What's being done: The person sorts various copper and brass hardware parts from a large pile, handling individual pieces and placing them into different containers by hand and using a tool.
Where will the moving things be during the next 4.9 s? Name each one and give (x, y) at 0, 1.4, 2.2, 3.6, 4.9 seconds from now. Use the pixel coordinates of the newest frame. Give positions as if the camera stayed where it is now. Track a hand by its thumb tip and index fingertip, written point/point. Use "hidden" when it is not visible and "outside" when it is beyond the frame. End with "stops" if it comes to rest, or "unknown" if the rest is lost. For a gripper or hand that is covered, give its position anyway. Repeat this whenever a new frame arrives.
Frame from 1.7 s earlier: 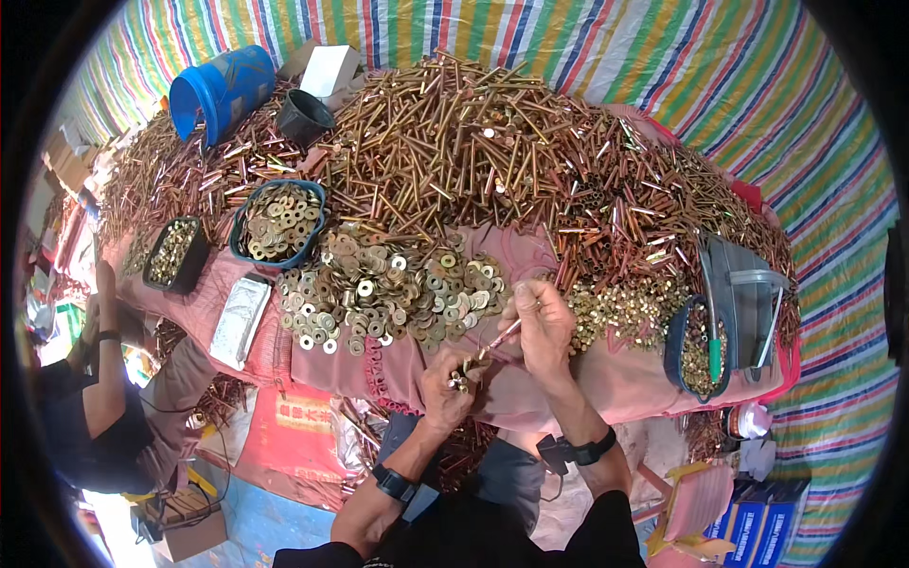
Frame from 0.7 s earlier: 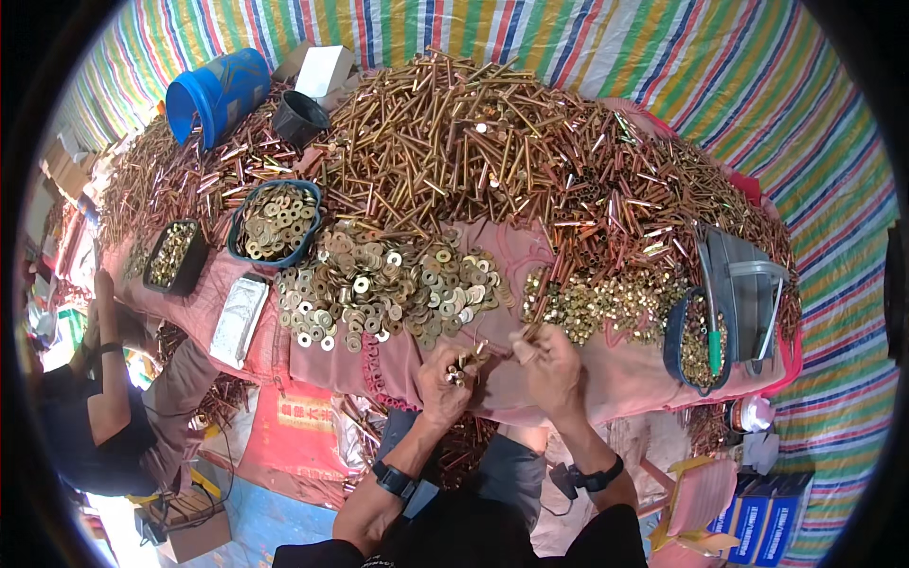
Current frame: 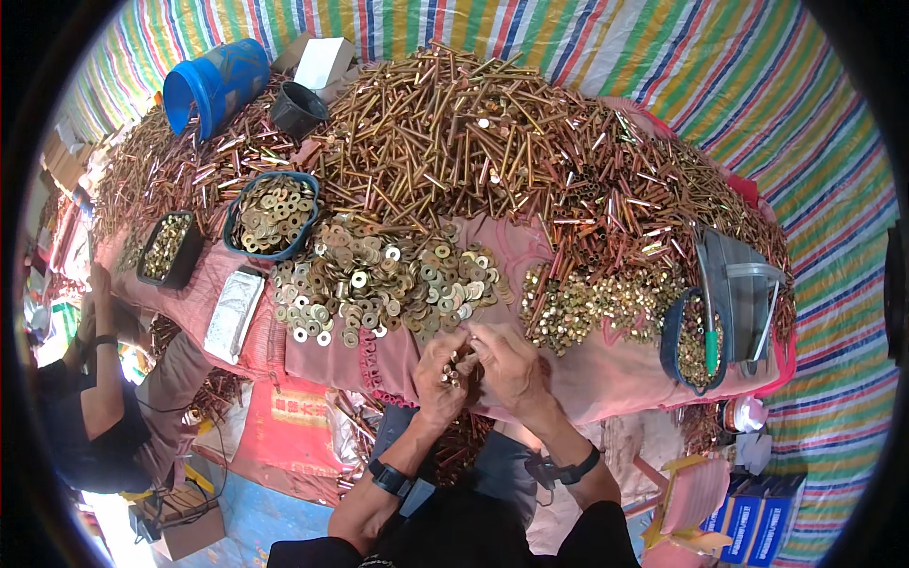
left hand: (470, 355)/(465, 339) (471, 366)/(473, 342) (471, 365)/(473, 343) (470, 374)/(478, 354) (468, 371)/(477, 343)
right hand: (475, 344)/(475, 319) (489, 345)/(488, 332) (486, 346)/(482, 337) (477, 353)/(490, 340) (469, 347)/(468, 343)

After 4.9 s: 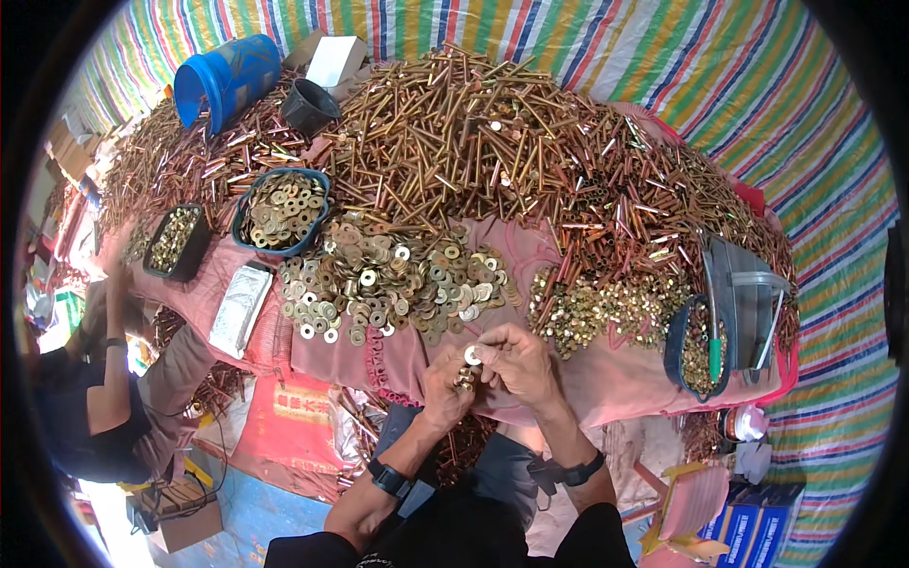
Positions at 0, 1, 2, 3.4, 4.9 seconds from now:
copper sleeve tube: hidden hidden (510, 340) (483, 359) (483, 368)
right hand: (476, 348)/(475, 344) (543, 333)/(532, 323) (520, 341)/(532, 310) (502, 346)/(494, 335) (483, 361)/(500, 348)

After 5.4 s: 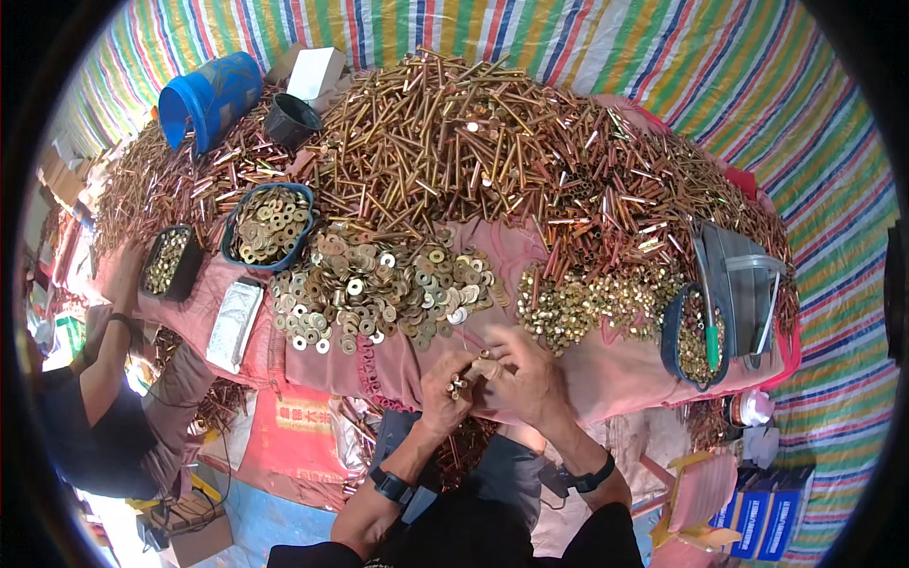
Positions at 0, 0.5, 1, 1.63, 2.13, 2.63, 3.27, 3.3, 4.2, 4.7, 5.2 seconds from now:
bunch of brass bolts: (457, 386) (443, 371) (464, 373) (467, 374) (470, 374) (468, 374) (470, 380) (471, 380) (467, 379) (457, 382) (460, 385)
copper sleeve tube: (474, 369) (491, 381) hidden hidden hidden hidden hidden hidden hidden hidden hidden
copper sleeve tube: hidden hidden hidden hidden hidden hidden hidden hidden (495, 336) (467, 362) (470, 366)
left hand: (475, 368)/(475, 357) (466, 359)/(452, 328) (466, 376)/(463, 324) (466, 370)/(470, 327) (469, 373)/(485, 339) (470, 372)/(484, 354) (480, 371)/(486, 347) (480, 371)/(486, 347) (477, 374)/(485, 351) (478, 369)/(472, 345) (479, 369)/(475, 347)
right hand: (479, 362)/(493, 350) (492, 352)/(497, 355) (487, 271)/(491, 264) (494, 303)/(491, 303) (483, 349)/(481, 344) (482, 349)/(480, 348) (546, 289)/(539, 282) (548, 291)/(538, 283) (493, 345)/(505, 305) (505, 323)/(505, 313) (524, 296)/(532, 295)

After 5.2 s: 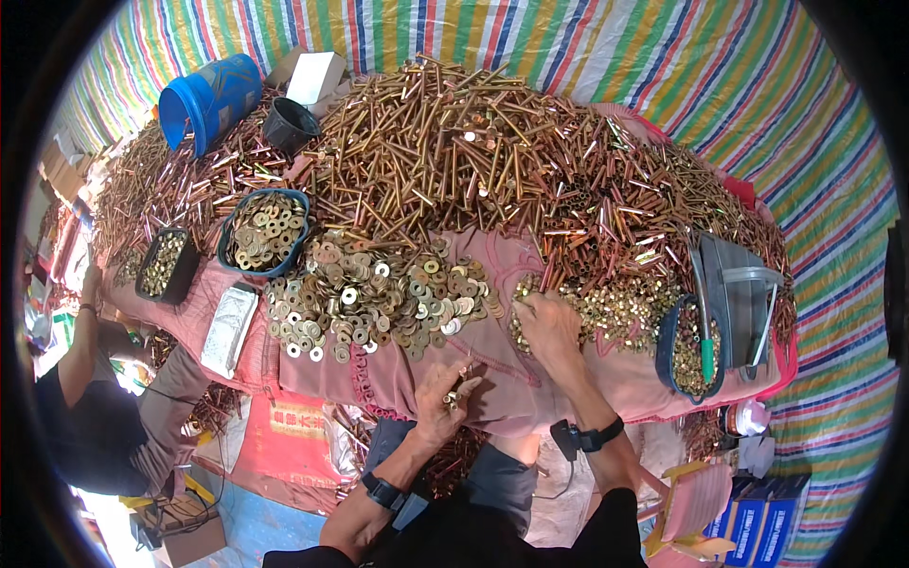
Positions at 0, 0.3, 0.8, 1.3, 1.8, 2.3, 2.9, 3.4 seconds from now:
bunch of brass bolts: (453, 395) (456, 395) (457, 394) (457, 394) (455, 395) (454, 393) (458, 395) (438, 358)
left hand: (472, 379)/(468, 357) (474, 380)/(470, 358) (478, 381)/(473, 357) (468, 382)/(470, 354) (464, 389)/(469, 353) (472, 381)/(472, 360) (469, 385)/(475, 367) (461, 346)/(451, 333)
right hand: (519, 307)/(527, 306) (512, 305)/(521, 306) (507, 318)/(505, 322) (478, 368)/(472, 353) (475, 373)/(470, 361) (465, 374)/(471, 361) (465, 379)/(476, 364) (478, 392)/(478, 388)

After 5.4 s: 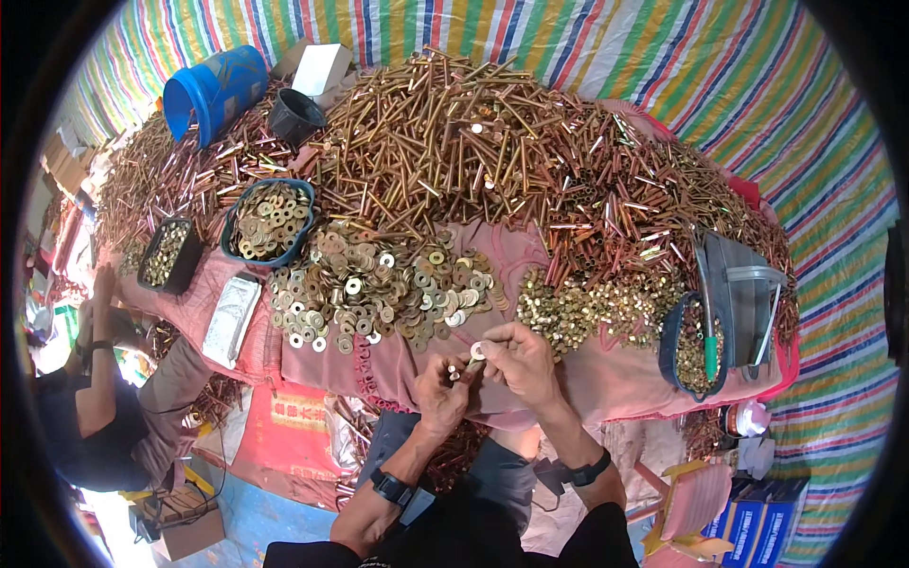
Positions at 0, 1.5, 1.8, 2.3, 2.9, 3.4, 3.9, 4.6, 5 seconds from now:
copper sleeve tube: hidden (494, 340) (501, 342) (486, 352) (470, 362) (464, 361) (466, 365) hidden hidden
left hand: (468, 368)/(459, 369) (470, 364)/(460, 369) (472, 365)/(461, 374) (467, 370)/(459, 373) (470, 365)/(472, 345) (472, 364)/(468, 347) (478, 365)/(473, 351) stops
right hand: (483, 341)/(481, 340) (501, 346)/(500, 338) (507, 347)/(509, 339) (470, 355)/(468, 317) (523, 291)/(530, 294) (516, 281)/(522, 280) (477, 353)/(471, 340) (471, 364)/(475, 349) (465, 367)/(480, 355)

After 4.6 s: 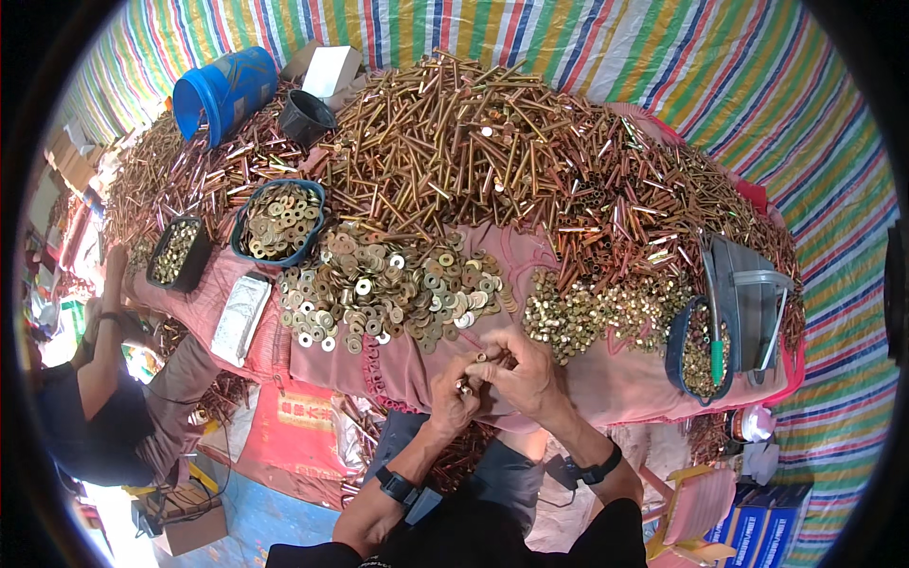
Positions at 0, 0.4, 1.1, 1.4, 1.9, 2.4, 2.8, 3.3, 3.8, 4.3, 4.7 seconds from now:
bunch of brass bolts: (464, 386) (464, 385) (449, 374) (462, 383) (467, 372) (467, 387) (471, 380) stops
flat brass washer: hidden hidden hidden (485, 286) (494, 316) (483, 359) (480, 362) (478, 359) hidden hidden hidden
right hand: (479, 366)/(483, 351) (474, 368)/(488, 356) (490, 390)/(495, 390) (484, 291)/(488, 283) (485, 315)/(485, 323) (483, 356)/(483, 357) (527, 319)/(523, 312) (577, 290)/(570, 278) (495, 380)/(501, 360) (505, 343)/(523, 293) (497, 350)/(510, 302)

